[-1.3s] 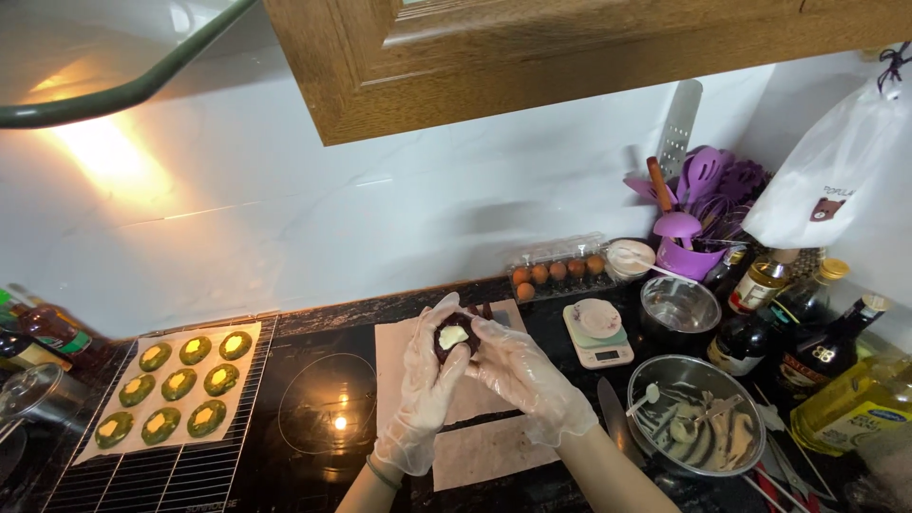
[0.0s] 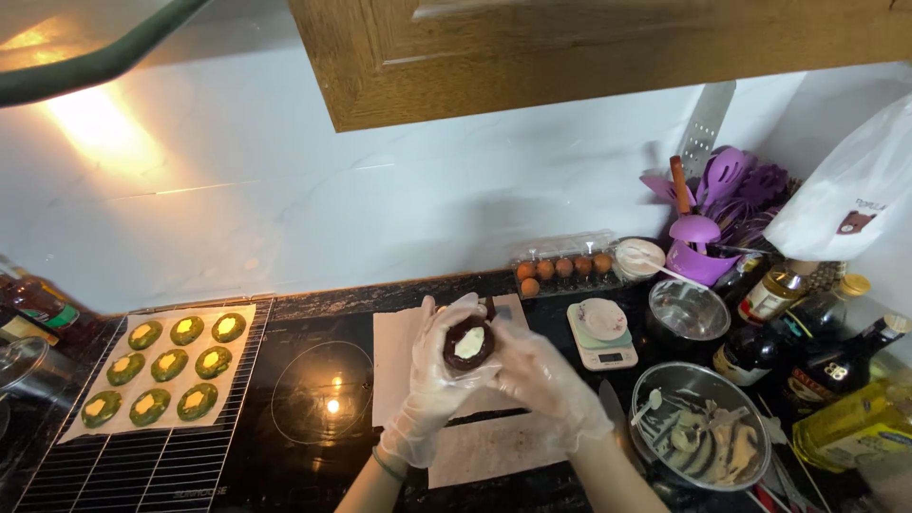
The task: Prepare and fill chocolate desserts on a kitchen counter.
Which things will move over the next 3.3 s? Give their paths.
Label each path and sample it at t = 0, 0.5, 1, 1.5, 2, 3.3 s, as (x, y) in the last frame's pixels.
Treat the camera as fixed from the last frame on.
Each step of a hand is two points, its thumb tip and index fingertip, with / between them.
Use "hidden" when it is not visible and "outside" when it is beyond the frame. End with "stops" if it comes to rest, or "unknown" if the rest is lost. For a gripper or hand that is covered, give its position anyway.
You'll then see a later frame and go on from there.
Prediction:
chocolate dough ball with cream filling: (469, 343) (474, 321) (482, 338) (478, 346) (472, 379) (449, 365)
left hand: (508, 371)/(477, 314) (499, 361)/(429, 272) (507, 376)/(471, 283) (504, 380)/(461, 293) (489, 385)/(472, 348) (462, 376)/(442, 350)
right hand: (492, 329)/(465, 328) (503, 316)/(476, 307) (499, 304)/(470, 316) (497, 322)/(474, 325) (486, 356)/(464, 356) (461, 369)/(453, 360)

